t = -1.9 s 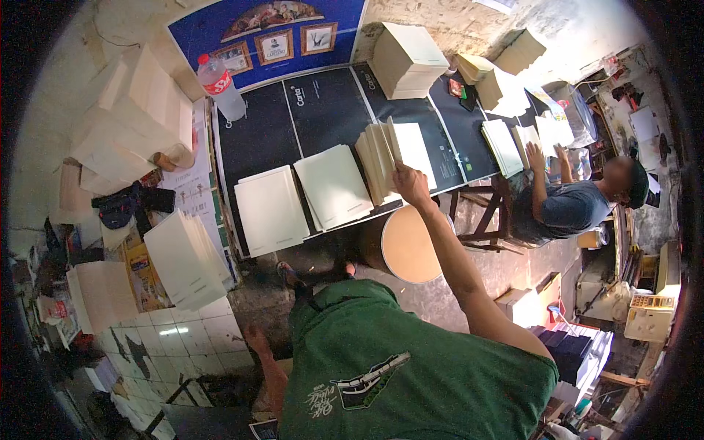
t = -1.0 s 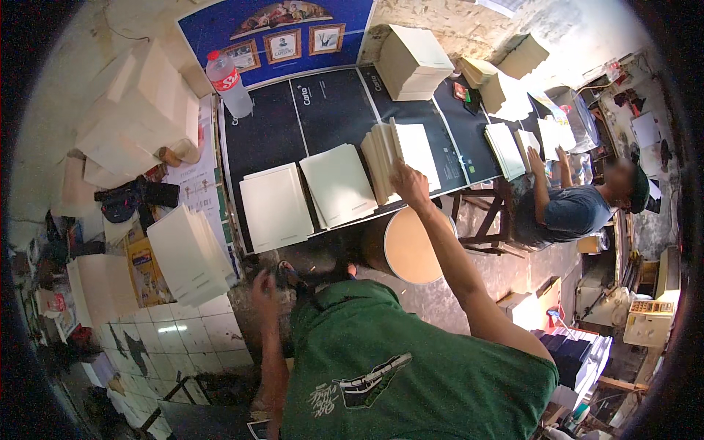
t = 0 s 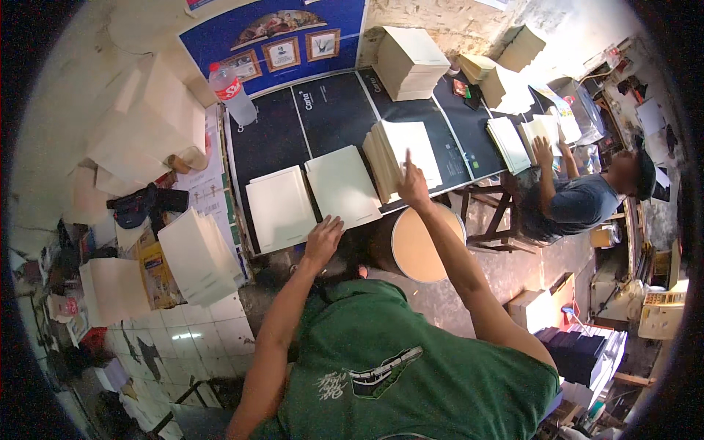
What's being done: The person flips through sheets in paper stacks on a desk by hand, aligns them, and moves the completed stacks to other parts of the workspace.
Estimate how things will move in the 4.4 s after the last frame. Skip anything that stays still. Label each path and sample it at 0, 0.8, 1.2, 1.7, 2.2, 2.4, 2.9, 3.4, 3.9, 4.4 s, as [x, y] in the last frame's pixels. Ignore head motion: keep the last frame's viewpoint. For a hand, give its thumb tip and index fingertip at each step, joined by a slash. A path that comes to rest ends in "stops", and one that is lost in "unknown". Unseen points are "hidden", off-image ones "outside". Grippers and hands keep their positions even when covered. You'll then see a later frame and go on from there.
thin bundle of cream sheets: [408, 154] [335, 207] [282, 179] [278, 227] [290, 200] [294, 210] [293, 203] [182, 257] hidden hidden
left hand: [341, 233]/[341, 222] [336, 246]/[331, 229] [284, 262]/[284, 252] [242, 251]/[265, 238] [272, 225]/[262, 216] [281, 224]/[263, 216] [282, 218]/[272, 213] [155, 269]/[138, 272] [221, 274]/[208, 262] [254, 267]/[243, 255]
right hand: [399, 172]/[403, 156] [361, 234]/[349, 216] [305, 222]/[286, 200] [308, 256]/[287, 236] [313, 204]/[309, 194] [317, 206]/[312, 195] [305, 207]/[303, 192] [214, 282]/[222, 287] [346, 171]/[355, 160] [391, 172]/[403, 170]

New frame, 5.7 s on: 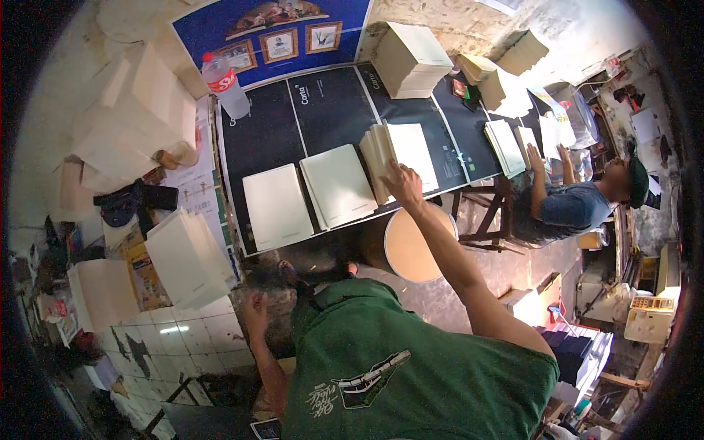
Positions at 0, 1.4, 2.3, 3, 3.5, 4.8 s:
thin bundle of cream sheets: [388, 154] [401, 146] [330, 206] [271, 227] [163, 246] hidden
left hand: [265, 294]/[257, 290] [335, 235]/[336, 220] [329, 247]/[326, 230] [279, 255]/[273, 247] [167, 333]/[165, 327] [188, 326]/[187, 324]
right hand: [387, 175]/[391, 160] [409, 170]/[412, 158] [353, 237]/[345, 215] [302, 240]/[287, 228] [199, 280]/[169, 275] [220, 239]/[227, 250]

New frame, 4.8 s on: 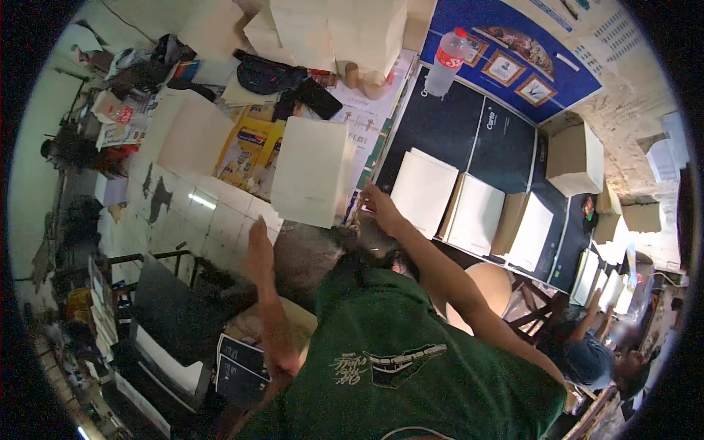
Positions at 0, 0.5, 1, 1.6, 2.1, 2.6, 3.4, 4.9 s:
thick stack of cream paper: [311, 172] [308, 175] [321, 173] [316, 179] [319, 158] [294, 178] [293, 180] [279, 150]
left hand: [266, 225]/[260, 221] [285, 173]/[270, 165] [286, 155]/[300, 166] [281, 149]/[305, 159] [297, 127]/[314, 143] [274, 127]/[292, 143] [258, 133]/[284, 145] [266, 162]/[271, 121]
right hand: [367, 181]/[358, 192] [344, 170]/[337, 182] [359, 156]/[350, 161] [352, 170]/[344, 170] [326, 150]/[348, 141] [317, 211]/[346, 152] [362, 154]/[334, 156] [306, 163]/[319, 130]

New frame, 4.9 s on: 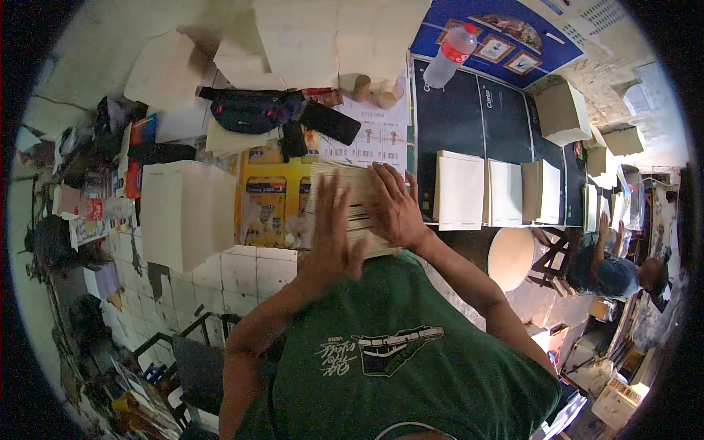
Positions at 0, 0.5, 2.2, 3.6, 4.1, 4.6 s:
left hand: [368, 236]/[345, 182] [360, 230]/[336, 171] [310, 203]/[326, 191] [380, 223]/[357, 180] [314, 219]/[316, 210] [310, 176]/[316, 161]
right hand: [370, 208]/[376, 168] [368, 193]/[371, 173] [418, 196]/[388, 188] [376, 180]/[380, 165] [418, 195]/[395, 181] [419, 178]/[389, 178]

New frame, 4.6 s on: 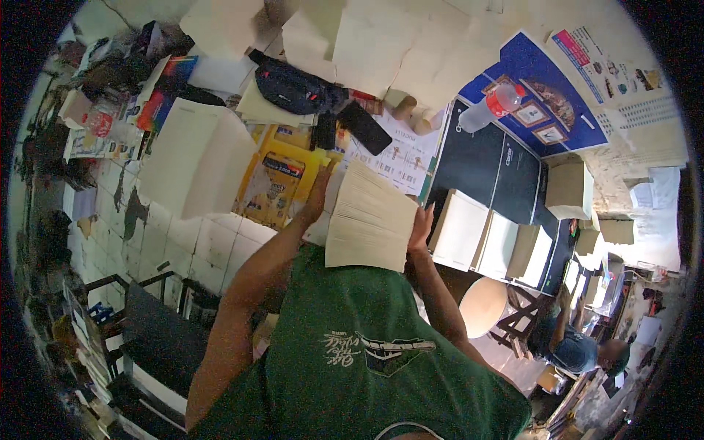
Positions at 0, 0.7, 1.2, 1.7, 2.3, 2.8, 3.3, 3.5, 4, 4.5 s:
left hand: [325, 173]/[334, 160] [331, 182]/[343, 168] [335, 167]/[356, 167] [323, 200]/[343, 185] [325, 177]/[344, 175] [328, 194]/[343, 187] [330, 207]/[344, 197] [329, 204]/[342, 193] [320, 208]/[332, 176] [312, 250]/[336, 191]
right hand: [428, 205]/[399, 197] [424, 211]/[408, 195] [425, 192]/[397, 181] [428, 217]/[406, 199] [424, 193]/[397, 193] [416, 207]/[394, 198] [422, 221]/[399, 202] [418, 221]/[397, 203] [392, 232]/[397, 201] [384, 252]/[381, 216]

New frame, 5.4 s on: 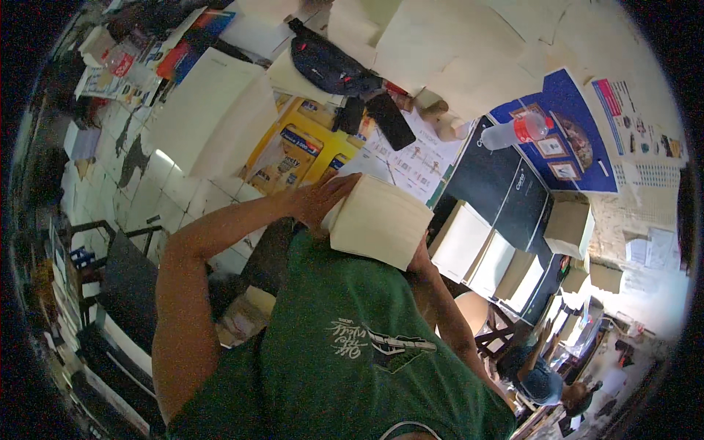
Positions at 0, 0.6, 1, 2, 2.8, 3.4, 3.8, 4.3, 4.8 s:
thick stack of cream paper: [377, 222] [378, 218] [382, 217] [217, 76] [190, 75] [202, 85] [200, 85] [213, 85] [206, 90]
left hand: [324, 235]/[356, 181] [337, 237]/[370, 185] [340, 237]/[372, 189] [146, 64]/[179, 2] [149, 52]/[167, 27] [167, 49]/[178, 34] [135, 56]/[170, 55] [141, 142]/[169, 115] [139, 146]/[159, 114]
right hand: [384, 239]/[386, 215] [389, 231]/[390, 208] [389, 237]/[390, 213] [280, 58]/[263, 67] [216, 55]/[221, 82] [263, 77]/[274, 85] [303, 40]/[297, 47] [263, 113]/[270, 68] [262, 103]/[268, 67]

